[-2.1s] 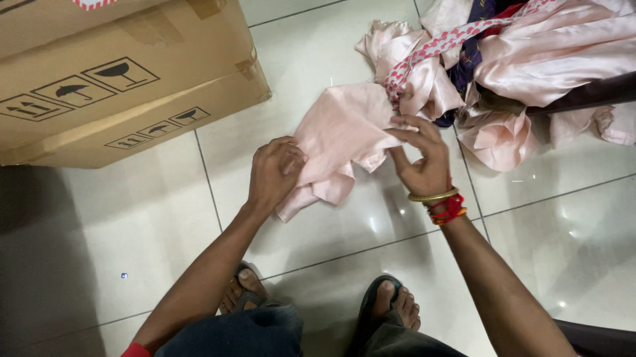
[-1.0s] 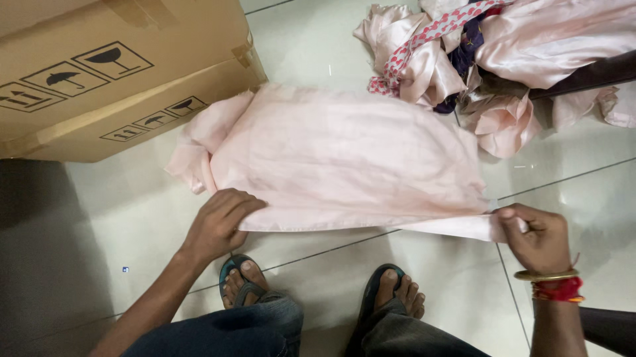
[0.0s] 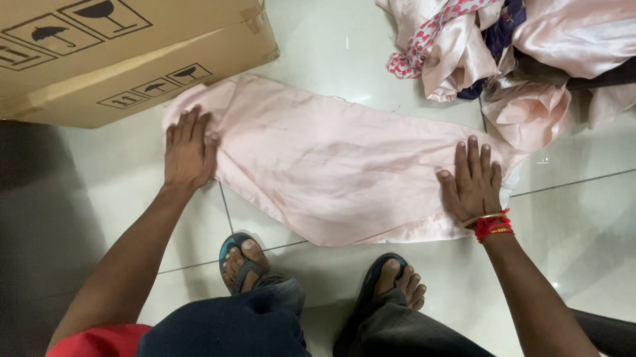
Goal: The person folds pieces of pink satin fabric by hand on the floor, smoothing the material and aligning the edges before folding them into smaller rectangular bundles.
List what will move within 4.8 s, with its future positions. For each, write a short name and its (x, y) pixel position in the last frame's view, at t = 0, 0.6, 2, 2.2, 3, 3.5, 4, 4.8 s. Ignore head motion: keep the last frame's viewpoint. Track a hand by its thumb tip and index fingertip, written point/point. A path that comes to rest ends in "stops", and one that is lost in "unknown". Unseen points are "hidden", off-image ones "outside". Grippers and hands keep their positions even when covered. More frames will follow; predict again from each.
pink satin piece with white elastic band: (333, 171) (310, 164) (299, 148) (290, 157) (263, 74) (266, 154) (269, 147) (251, 169)
left hand: (215, 136)/(205, 114) (228, 176)/(210, 145) (289, 131)/(282, 97) (289, 127)/(300, 90) (126, 115)/(122, 110) (207, 200)/(199, 189) (210, 200)/(207, 188) (172, 204)/(172, 187)
right hand: (443, 174)/(463, 143) (348, 154)/(353, 120) (337, 104)/(331, 92) (304, 123)/(295, 112) (433, 74)/(426, 55) (370, 186)/(374, 136) (355, 138)/(356, 108) (376, 147)/(369, 128)

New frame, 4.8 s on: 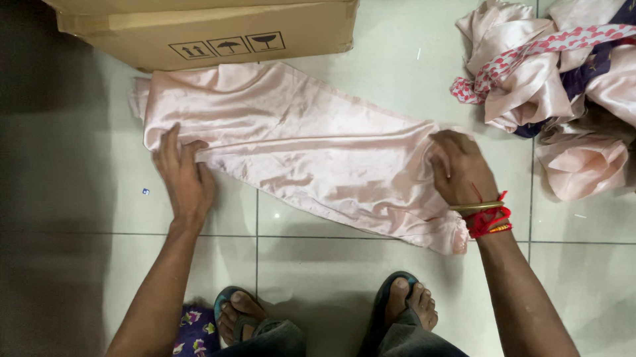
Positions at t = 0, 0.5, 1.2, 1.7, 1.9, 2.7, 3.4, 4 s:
pink satin piece with white elastic band: (298, 149) (299, 152) (310, 164) (276, 156) (263, 157) (346, 190) (334, 179) (328, 165)
left hand: (200, 166)/(204, 148) (361, 262)/(386, 252) (385, 280)/(395, 270) (259, 192)/(271, 183) (213, 178)/(219, 169) (311, 196)/(307, 191) (274, 144)/(278, 146) (252, 120)/(255, 117)
right hand: (435, 157)/(434, 135) (444, 178)/(454, 166) (456, 194)/(461, 177) (379, 141)/(368, 109) (339, 125)/(342, 81) (431, 204)/(434, 181) (366, 151)/(365, 149) (354, 97)/(358, 87)

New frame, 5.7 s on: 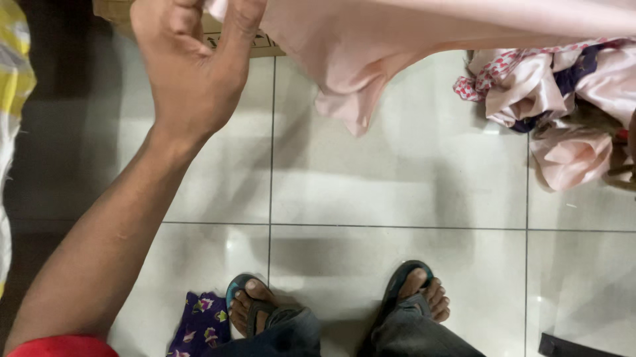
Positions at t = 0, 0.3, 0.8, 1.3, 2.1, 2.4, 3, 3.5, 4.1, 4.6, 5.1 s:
pink satin piece with white elastic band: (368, 35) (389, 109) (346, 148) (350, 171) (332, 165) (328, 148) (330, 182) (331, 188) (332, 179) (331, 169) (336, 171)
left hand: (262, 1)/outside (293, 170)/(297, 161) (265, 174)/(272, 171) (271, 238)/(276, 240) (281, 231)/(288, 230) (258, 142)/(264, 143) (268, 260)/(272, 260) (312, 217)/(314, 206) (343, 225)/(334, 178) stops
right hand: (573, 51)/(561, 42) (520, 182)/(506, 171) (478, 179)/(464, 167) (448, 247)/(434, 245) (437, 245)/(423, 244) (439, 146)/(432, 142) (420, 269)/(405, 263) (362, 191)/(355, 174) (332, 145)/(332, 123) (423, 69)/(433, 50) (408, 174)/(410, 148)

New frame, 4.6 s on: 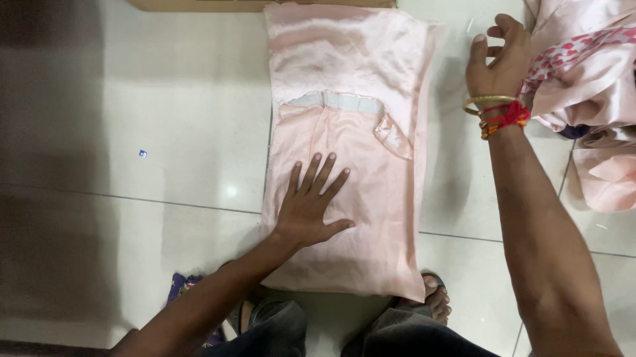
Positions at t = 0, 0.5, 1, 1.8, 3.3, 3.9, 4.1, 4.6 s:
pink satin piece with white elastic band: (346, 159) (351, 163) (347, 174) (341, 187) (353, 135) (354, 137) (351, 135) (348, 159)
left hand: (352, 226)/(346, 170) (351, 226)/(345, 168) (283, 313)/(298, 281) (278, 270)/(289, 262) (343, 155)/(346, 121) (340, 153)/(343, 121) (337, 153)/(338, 121) (345, 184)/(327, 149)
right hand: (475, 42)/(494, 15) (435, 174)/(443, 144) (408, 318)/(396, 281) (438, 294)/(426, 290) (393, 204)/(394, 198) (408, 194)/(409, 198) (429, 196)/(434, 191) (387, 206)/(399, 178)

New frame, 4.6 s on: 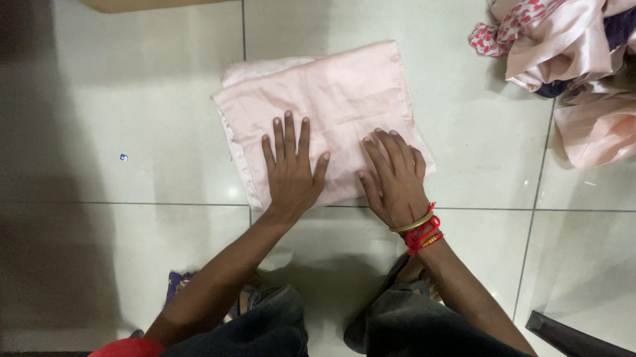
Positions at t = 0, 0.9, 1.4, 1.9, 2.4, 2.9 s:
pink satin piece with white elastic band: (326, 127) (342, 152) (339, 151) (341, 158) (350, 135) (343, 102)
left hand: (326, 154)/(304, 119) (294, 154)/(280, 145) (280, 149)/(262, 124) (264, 164)/(270, 140) (263, 92)/(265, 89) (292, 90)/(254, 38)
right hand: (370, 170)/(378, 139) (394, 156)/(406, 159) (398, 152)/(432, 123) (426, 167)/(421, 145) (450, 96)/(455, 95) (398, 104)/(443, 53)

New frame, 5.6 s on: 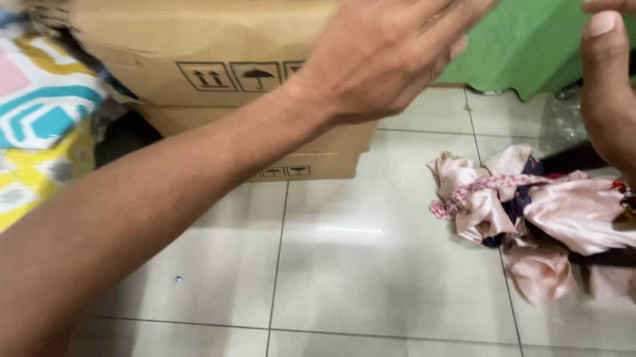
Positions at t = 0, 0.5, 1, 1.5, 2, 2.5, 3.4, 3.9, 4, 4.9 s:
pink satin piece: (581, 213) (581, 213) (605, 178) (567, 182) (409, 196) (380, 213) (360, 223) (358, 232) (360, 243) (362, 255)
right hand: (571, 72)/(578, 41) (532, 204)/(553, 188) (531, 202)/(529, 212) (451, 241)/(455, 237) (426, 233)/(434, 210) (396, 224)/(398, 221) (459, 291)/(455, 284) (424, 295)/(415, 285) (433, 308)/(424, 299) (436, 280)/(451, 265)

